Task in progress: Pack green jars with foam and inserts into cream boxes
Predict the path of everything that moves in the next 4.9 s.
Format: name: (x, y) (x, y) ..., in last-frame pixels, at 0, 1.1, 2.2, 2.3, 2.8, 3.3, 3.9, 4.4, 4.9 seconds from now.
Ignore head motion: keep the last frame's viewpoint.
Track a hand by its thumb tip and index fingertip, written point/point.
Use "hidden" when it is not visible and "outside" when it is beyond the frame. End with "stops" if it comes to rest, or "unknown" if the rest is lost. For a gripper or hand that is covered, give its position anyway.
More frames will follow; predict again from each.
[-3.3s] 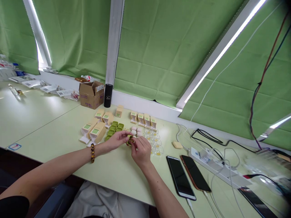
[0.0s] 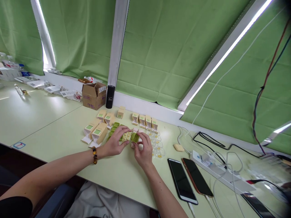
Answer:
green square jar cap: (135, 137) (132, 139) (133, 139) (133, 138) (133, 139) (131, 137) (131, 139) (131, 141) (127, 130)
left hand: (128, 141)/(132, 132) (129, 142)/(134, 134) (129, 142)/(134, 133) (129, 142)/(134, 133) (129, 142)/(133, 133) (130, 138)/(129, 135) (126, 133)/(126, 143) (128, 143)/(136, 136) (128, 133)/(127, 126)
right hand: (136, 142)/(137, 133) (135, 144)/(131, 138) (135, 144)/(130, 140) (135, 144)/(131, 140) (135, 144)/(131, 138) (134, 146)/(135, 135) (132, 144)/(133, 135) (132, 143)/(133, 134) (140, 142)/(138, 138)

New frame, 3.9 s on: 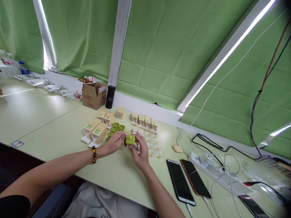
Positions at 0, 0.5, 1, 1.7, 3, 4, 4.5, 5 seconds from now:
green square jar cap: (130, 140) (130, 141) (126, 131) (125, 129) (128, 133) (129, 138) (130, 138) (128, 134)
white foam piece: hidden hidden (134, 146) (134, 140) (135, 138) (133, 140) (134, 140) (132, 137)
left hand: (126, 134)/(125, 143) (127, 143)/(135, 136) (127, 134)/(127, 127) (126, 132)/(126, 125) (128, 134)/(129, 130) (131, 142)/(130, 135) (131, 144)/(133, 133) (131, 139)/(132, 129)
right hand: (131, 144)/(133, 135) (132, 143)/(133, 134) (139, 143)/(137, 139) (135, 143)/(135, 139) (135, 139)/(137, 135) (133, 140)/(132, 138) (133, 139)/(132, 138) (131, 143)/(135, 136)

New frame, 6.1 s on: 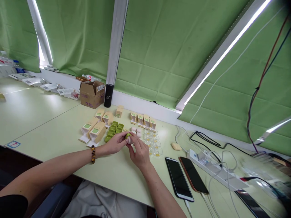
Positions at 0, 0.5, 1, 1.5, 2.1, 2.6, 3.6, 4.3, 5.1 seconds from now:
green square jar cap: (128, 136) (127, 136) (126, 138) (127, 137) (127, 137) (129, 134) (129, 137) (125, 127) (125, 126)
white foam piece: (130, 140) (129, 140) (129, 140) (129, 139) (129, 139) (132, 137) (133, 138) (127, 130) (127, 129)
clear plastic jar: hidden hidden hidden hidden hidden hidden hidden (148, 151) (146, 144)
left hand: (132, 140)/(135, 135) (131, 139)/(134, 133) (132, 143)/(134, 135) (132, 141)/(132, 138) (131, 139)/(130, 140) (128, 138)/(131, 130) (128, 140)/(130, 132) (124, 127)/(125, 132) (123, 127)/(124, 133)
right hand: (130, 144)/(129, 136) (131, 143)/(130, 135) (130, 144)/(130, 134) (130, 143)/(131, 133) (130, 142)/(130, 133) (131, 141)/(136, 133) (139, 137)/(137, 134) (153, 132)/(151, 133) (150, 143)/(150, 145)

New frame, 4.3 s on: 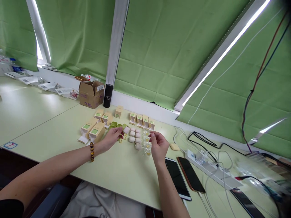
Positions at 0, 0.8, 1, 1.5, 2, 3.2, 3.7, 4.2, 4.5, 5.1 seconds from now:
green square jar cap: (125, 127) (124, 127) (124, 126) (123, 125) (123, 125) (127, 130) (129, 134) (129, 136) (129, 136) (132, 136)
white foam piece: (126, 130) (126, 130) (125, 128) (124, 127) (125, 128) (128, 134) (129, 138) hidden hidden hidden
clear plastic jar: (147, 151) (145, 145) (140, 137) (135, 135) (132, 138) (130, 140) (130, 141) (130, 140) (130, 140) (132, 139)
left hand: (123, 127)/(124, 133) (122, 127)/(123, 133) (122, 127)/(123, 132) (121, 125)/(123, 130) (121, 126)/(123, 130) (126, 131)/(124, 134) (129, 136)/(126, 135) (129, 137)/(128, 135) (126, 133)/(128, 130) (128, 139)/(128, 133)
right hand: (152, 133)/(150, 134) (149, 144)/(149, 146) (143, 134)/(143, 136) (140, 133)/(140, 131) (129, 140)/(137, 131) (134, 136)/(133, 134) (132, 137)/(134, 134) (132, 137)/(134, 134) (133, 137)/(134, 133) (136, 136)/(136, 131)

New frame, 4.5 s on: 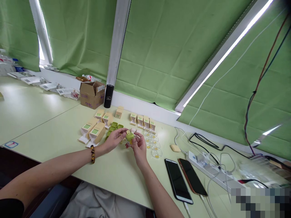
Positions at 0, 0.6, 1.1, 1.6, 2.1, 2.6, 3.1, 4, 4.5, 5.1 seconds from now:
green square jar cap: (130, 136) (133, 137) (132, 137) (131, 136) (133, 136) (131, 138) (128, 140) (128, 149) (127, 151) (127, 151)
clear plastic jar: (130, 141) (133, 140) (132, 140) (132, 139) (133, 139) (133, 140) (131, 142) (128, 151) (126, 154) (126, 154)
left hand: (127, 134)/(129, 131) (129, 140)/(129, 133) (129, 140)/(129, 135) (129, 138)/(127, 133) (124, 132)/(126, 131) (128, 138)/(128, 131) (129, 147)/(132, 137) (130, 157)/(130, 146) (129, 127)/(132, 125) (131, 130)/(134, 128)
right hand: (134, 137)/(135, 134) (136, 137)/(137, 132) (134, 137)/(134, 134) (127, 142)/(132, 132) (139, 136)/(134, 133) (130, 143)/(138, 132) (139, 144)/(143, 132) (144, 139)/(148, 132) (144, 138)/(147, 133) (144, 137)/(146, 133)

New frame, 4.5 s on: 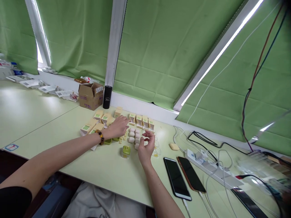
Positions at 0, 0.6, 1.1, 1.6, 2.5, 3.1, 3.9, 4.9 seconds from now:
cream box with green label: (132, 119) (132, 119) (133, 113) (144, 126) (133, 139) (129, 141) (128, 133) (128, 136)
left hand: (128, 127)/(131, 125) (130, 130)/(133, 128) (126, 123)/(134, 120) (122, 140)/(132, 139) (123, 137)/(129, 131) (121, 139)/(126, 133) (121, 132)/(125, 127) (125, 135)/(127, 130)
right hand: (143, 137)/(146, 132) (142, 137)/(145, 132) (144, 134)/(147, 131) (144, 132)/(146, 129) (131, 143)/(135, 133) (130, 145)/(133, 136) (134, 139)/(131, 131) (132, 139)/(133, 130)

